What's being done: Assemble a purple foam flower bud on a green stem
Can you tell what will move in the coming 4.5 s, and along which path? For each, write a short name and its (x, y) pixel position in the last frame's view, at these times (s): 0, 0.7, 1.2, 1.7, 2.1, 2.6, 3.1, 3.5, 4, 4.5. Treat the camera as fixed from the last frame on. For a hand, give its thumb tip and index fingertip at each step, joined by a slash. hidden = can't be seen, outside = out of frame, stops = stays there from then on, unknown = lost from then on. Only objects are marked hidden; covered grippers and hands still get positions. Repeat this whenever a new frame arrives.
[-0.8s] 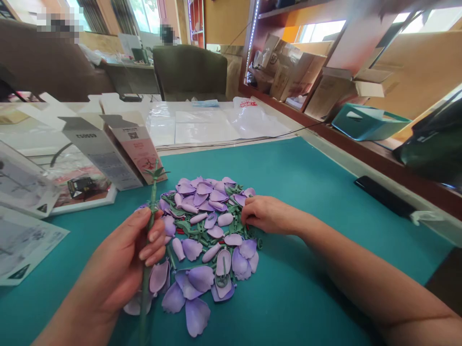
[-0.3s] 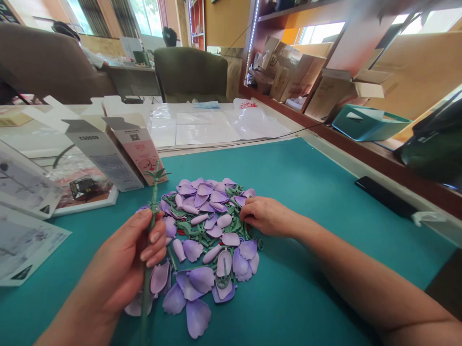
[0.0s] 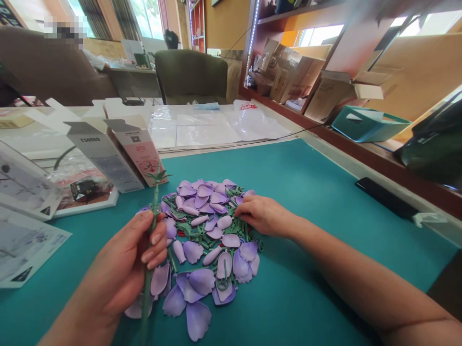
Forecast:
green flower stem: (151, 247) (150, 247) (152, 244) (151, 244) (151, 243) (153, 259) (151, 254) (153, 255) stops
small green branch piece: hidden hidden hidden hidden (230, 201) (185, 219) (174, 224) (170, 220) stops
left hand: (163, 209)/(152, 231) (165, 209)/(153, 231) (162, 207)/(163, 223) (163, 208)/(161, 225) (161, 207)/(162, 223) (178, 218)/(173, 231) (177, 222)/(171, 229) (160, 212)/(167, 239) (158, 213)/(175, 235) (159, 217)/(173, 241)
right hand: (242, 217)/(235, 220) (239, 214)/(230, 214) (235, 205)/(230, 207) (231, 210)/(227, 211) (234, 204)/(230, 205) (199, 215)/(195, 221) (182, 224)/(179, 227) (172, 222)/(179, 217) (168, 221)/(182, 219) (169, 219)/(183, 217)

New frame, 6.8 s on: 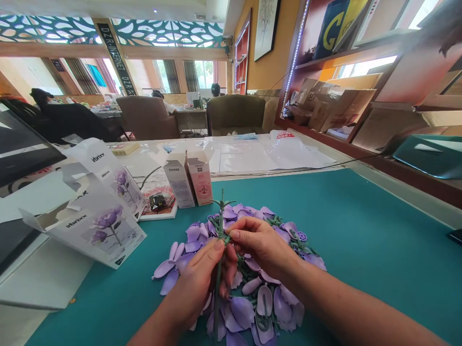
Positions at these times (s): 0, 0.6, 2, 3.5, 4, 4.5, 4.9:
green flower stem: (219, 266) (221, 266) (207, 257) (206, 257) (199, 254) (201, 252) (202, 251)
left hand: (224, 238)/(235, 262) (226, 238)/(232, 269) (223, 232)/(217, 253) (226, 241)/(214, 257) (219, 241)/(214, 257) unknown
right hand: (227, 233)/(233, 235) (229, 232)/(237, 237) (236, 240)/(236, 246) (228, 255)/(227, 258) (230, 254)/(228, 251) (224, 248)/(226, 246) (231, 244)/(227, 250)

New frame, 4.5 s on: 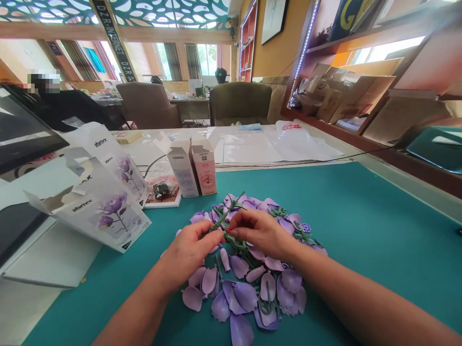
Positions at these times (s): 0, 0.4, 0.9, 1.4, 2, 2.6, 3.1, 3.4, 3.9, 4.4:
green flower stem: (206, 239) (207, 238) (209, 244) (212, 252) (220, 262) (220, 261) (212, 254) (210, 251) (213, 254) (217, 258)
small green branch piece: (224, 230) (226, 233) (227, 234) (230, 234) (229, 226) (229, 227) (220, 222) (218, 219) (215, 219) (222, 225)
right hand: (229, 236)/(230, 234) (236, 233)/(231, 238) (235, 230)/(232, 236) (237, 232)/(235, 237) (228, 224)/(239, 226) (229, 226)/(237, 228) (255, 193)/(253, 196) (255, 198)/(257, 200) (257, 196)/(265, 205) (310, 272)/(312, 268)

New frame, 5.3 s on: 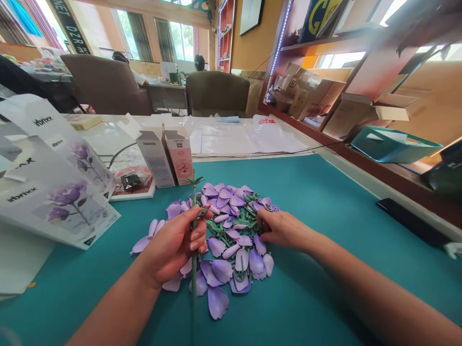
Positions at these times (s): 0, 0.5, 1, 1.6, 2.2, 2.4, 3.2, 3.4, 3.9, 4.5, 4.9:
left hand: (200, 206)/(210, 219) (201, 207)/(212, 219) (201, 206)/(210, 218) (199, 205)/(208, 219) (196, 204)/(206, 217) (197, 206)/(207, 219) (202, 211)/(207, 221) (203, 209)/(206, 221) (203, 208)/(204, 222) (205, 208)/(199, 225) (206, 210)/(198, 226)
right hand: (265, 237)/(260, 230) (267, 224)/(259, 223) (273, 197)/(275, 196) (248, 190)/(249, 188) (224, 190)/(224, 189) (223, 185)/(222, 183) (214, 210)/(207, 207) (213, 209)/(207, 207) (211, 210)/(204, 210) (212, 210)/(203, 212) (211, 214)/(202, 216)

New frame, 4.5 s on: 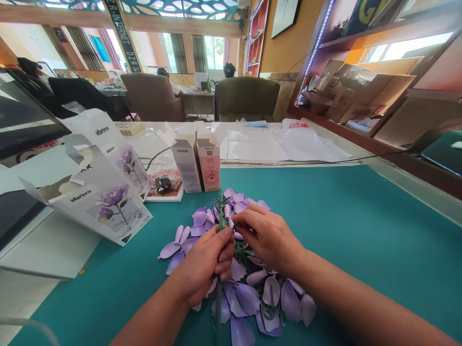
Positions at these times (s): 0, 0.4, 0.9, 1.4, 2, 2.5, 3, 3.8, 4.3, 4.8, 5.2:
green flower stem: (219, 262) (216, 262) (216, 261) (213, 262) (200, 255) (196, 257) (203, 262) (211, 261) stops
small green branch piece: (229, 229) (229, 229) (228, 226) (227, 223) (210, 217) (206, 215) (213, 219) (226, 222) (228, 225) (227, 226) (226, 222)
left hand: (235, 224)/(227, 242) (236, 225)/(226, 242) (229, 219)/(228, 237) (233, 222)/(224, 237) (209, 212)/(214, 226) (206, 209)/(211, 223) (214, 214)/(219, 228) (224, 221)/(226, 237) (227, 224)/(227, 239) (230, 223)/(224, 238) (226, 222)/(228, 236)
right hand: (241, 226)/(231, 226) (239, 230)/(230, 231) (240, 225)/(232, 224) (237, 229)/(233, 233) (251, 218)/(245, 221) (228, 266)/(228, 269) (229, 262)/(225, 259) (238, 215)/(236, 214) (239, 218)/(235, 217) (234, 222)/(234, 220) (243, 209)/(246, 209)

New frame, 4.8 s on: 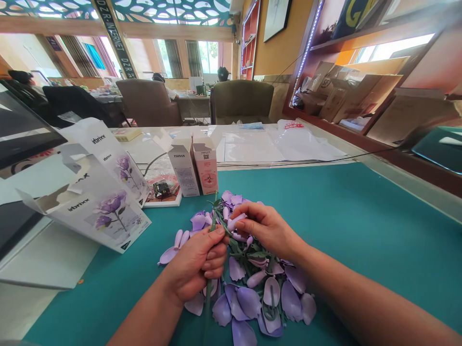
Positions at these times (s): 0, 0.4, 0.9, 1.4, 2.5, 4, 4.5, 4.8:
left hand: (228, 226)/(223, 241) (224, 225)/(227, 239) (227, 225)/(223, 239) (215, 220)/(213, 235) (216, 221)/(217, 234) (223, 223)/(224, 234) stops
right hand: (232, 224)/(232, 223) (240, 212)/(244, 211) (240, 213)/(242, 216) (257, 248)/(257, 250) (243, 247)/(241, 249) (238, 219)/(249, 224) (240, 218)/(245, 224) (242, 217)/(245, 223)

